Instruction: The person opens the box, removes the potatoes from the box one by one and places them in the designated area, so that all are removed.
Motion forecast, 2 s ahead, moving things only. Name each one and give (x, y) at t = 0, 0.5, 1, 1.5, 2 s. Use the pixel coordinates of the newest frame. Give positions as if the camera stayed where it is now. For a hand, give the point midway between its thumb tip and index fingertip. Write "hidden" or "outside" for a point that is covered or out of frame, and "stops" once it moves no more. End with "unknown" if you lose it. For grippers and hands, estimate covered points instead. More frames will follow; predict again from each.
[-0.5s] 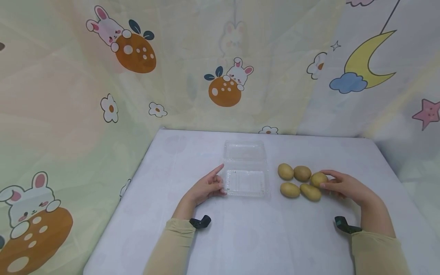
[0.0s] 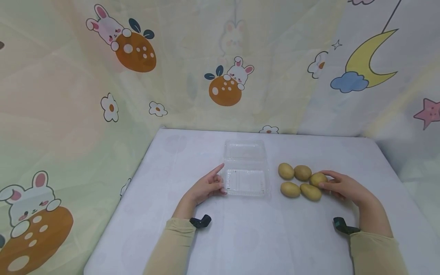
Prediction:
right hand: (322, 180) (323, 180) (324, 180) (325, 178) (324, 170)

